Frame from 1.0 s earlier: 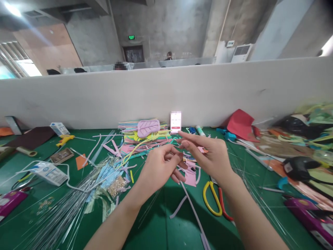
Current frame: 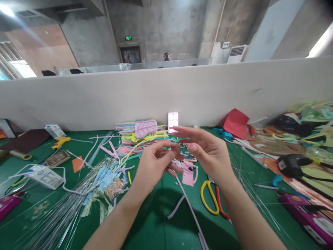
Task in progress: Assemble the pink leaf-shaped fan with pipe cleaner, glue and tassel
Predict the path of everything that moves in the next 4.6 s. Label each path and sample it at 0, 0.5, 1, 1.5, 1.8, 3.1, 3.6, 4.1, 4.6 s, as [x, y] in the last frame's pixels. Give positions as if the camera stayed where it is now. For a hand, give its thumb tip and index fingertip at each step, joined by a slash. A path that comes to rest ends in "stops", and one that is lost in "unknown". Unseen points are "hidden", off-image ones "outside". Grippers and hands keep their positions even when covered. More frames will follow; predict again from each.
thin silver wire: [174, 148] [163, 137] [174, 143] [170, 146] [172, 145] [173, 144] [173, 144] [177, 154] [179, 161]
left hand: [180, 148]/[180, 147] [159, 142]/[163, 134] [174, 143]/[174, 146] [166, 140]/[166, 150] [168, 142]/[171, 153] [162, 141]/[169, 151] [167, 143]/[167, 152] [173, 153]/[170, 162] [172, 154]/[172, 167]
right hand: [185, 143]/[178, 131] [180, 145]/[180, 134] [179, 144]/[178, 142] [178, 153]/[176, 146] [181, 151]/[179, 147] [184, 148]/[179, 149] [181, 150]/[178, 151] [185, 152]/[182, 165] [185, 164]/[184, 172]

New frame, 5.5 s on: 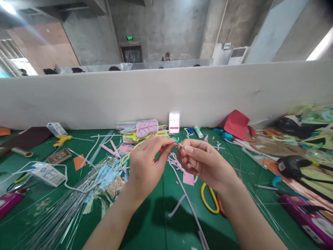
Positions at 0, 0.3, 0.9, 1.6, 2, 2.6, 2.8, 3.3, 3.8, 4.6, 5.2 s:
thin silver wire: [178, 144] [178, 144] [180, 146] [182, 145] [182, 144] [188, 142] [186, 143] [184, 142] stops
left hand: [172, 146]/[177, 146] [173, 143]/[175, 144] [174, 146]/[179, 143] [178, 144]/[169, 163] [179, 146]/[177, 157] [188, 149]/[185, 163] [187, 148]/[185, 162] [178, 148]/[175, 160] [181, 147]/[180, 161] [179, 147]/[176, 160] [182, 150]/[183, 160]
right hand: [183, 147]/[187, 157] [184, 149]/[183, 154] [180, 156]/[181, 161] [187, 153]/[185, 161] [195, 143]/[195, 151] [203, 136]/[202, 146] [201, 139]/[198, 145] [208, 139]/[195, 146] [198, 134]/[188, 139] [191, 132]/[186, 133] [193, 136]/[188, 137]

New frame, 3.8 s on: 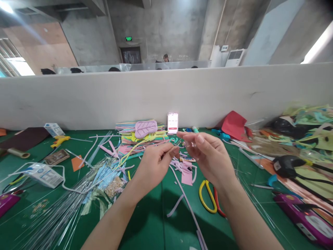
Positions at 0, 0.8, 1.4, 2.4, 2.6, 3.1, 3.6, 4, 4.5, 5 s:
thin silver wire: [180, 142] [182, 142] [182, 142] [178, 153] [178, 148] [175, 144] [177, 147] [185, 140] [186, 140] [188, 139]
left hand: [179, 147]/[179, 161] [177, 147]/[174, 159] [180, 150]/[181, 160] [176, 161]/[172, 169] [174, 155]/[170, 158] [161, 140]/[160, 150] [167, 137]/[168, 128] [174, 141]/[178, 145] [172, 144]/[175, 163] [176, 142]/[172, 163]
right hand: [195, 134]/[186, 139] [189, 132]/[184, 133] [191, 136]/[186, 137] [183, 141]/[180, 145] [185, 137]/[182, 141] [186, 138]/[183, 141] [186, 140]/[184, 141] [200, 127]/[197, 130] [205, 127]/[201, 129] [205, 126]/[203, 128]

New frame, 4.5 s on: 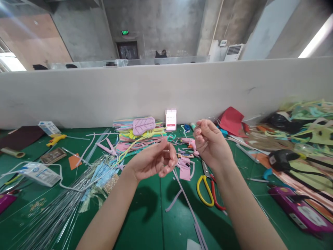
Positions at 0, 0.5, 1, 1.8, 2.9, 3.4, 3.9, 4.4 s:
thin silver wire: [183, 135] [185, 135] [185, 136] [175, 153] [177, 143] [180, 145] [178, 142] [184, 141]
left hand: [169, 140]/[173, 159] [174, 138]/[170, 160] [172, 139]/[171, 164] [180, 153]/[178, 165] [171, 147]/[175, 155] [173, 150]/[178, 158] [171, 148]/[174, 157] [174, 151]/[178, 161]
right hand: [202, 122]/[199, 124] [203, 121]/[200, 123] [202, 122]/[198, 125] [179, 150]/[176, 147] [177, 141]/[179, 140] [180, 140]/[184, 142] [178, 137]/[180, 138] [186, 131]/[189, 130]

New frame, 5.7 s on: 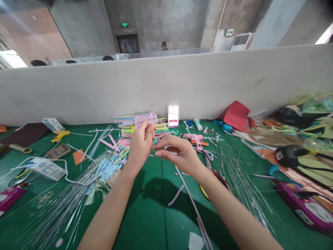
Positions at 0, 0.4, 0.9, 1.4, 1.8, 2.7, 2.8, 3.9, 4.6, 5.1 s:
thin silver wire: [153, 135] [163, 133] [165, 134] [156, 124] [159, 128] [179, 141] [179, 140] [181, 134] [181, 132] [178, 132]
pink leaf-shaped pipe cleaner fan: [146, 120] [146, 120] [146, 120] [146, 120] [146, 120] [146, 120] [146, 120] [145, 121] [148, 126] [178, 152]
left hand: [154, 125]/[155, 133] [164, 129]/[165, 136] [163, 129]/[166, 135] [154, 126]/[158, 131] [158, 127]/[159, 135] [174, 141]/[181, 152] [177, 144]/[181, 152] [136, 122]/[134, 119] [147, 135]/[145, 142] [167, 170]/[164, 172]
right hand: [154, 155]/[152, 152] [160, 162]/[162, 156] [168, 155]/[168, 156] [168, 145]/[159, 146] [174, 128]/[167, 135] [185, 124]/[184, 129] [185, 124]/[184, 129] [188, 131]/[187, 134] [185, 129]/[184, 131] [189, 126]/[187, 129]

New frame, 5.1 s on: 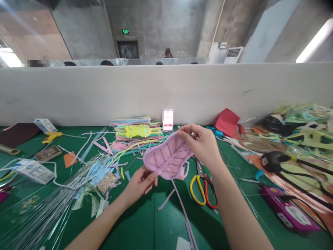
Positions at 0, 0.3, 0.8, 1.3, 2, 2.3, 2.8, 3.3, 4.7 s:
thin silver wire: [169, 138] [169, 137] [166, 137] [164, 138] [166, 140] [163, 140] [162, 140] [151, 146] [160, 140]
pink leaf-shaped pipe cleaner fan: [168, 156] [167, 157] [165, 157] [162, 158] [147, 154] [154, 160] [154, 160] [143, 162] [143, 162]
left hand: [158, 173]/[155, 176] [157, 173]/[155, 177] [153, 168]/[154, 174] [153, 169]/[151, 176] [140, 162]/[136, 167] [143, 168]/[140, 172] [141, 164]/[140, 170] [128, 145]/[133, 149] [156, 144]/[154, 154]
right hand: [179, 132]/[178, 134] [178, 134]/[179, 134] [175, 135]/[177, 137] [173, 136]/[174, 138] [168, 138]/[170, 140] [167, 138]/[168, 140] [164, 140]/[167, 142] [157, 148]/[160, 150] [168, 137]/[165, 133]

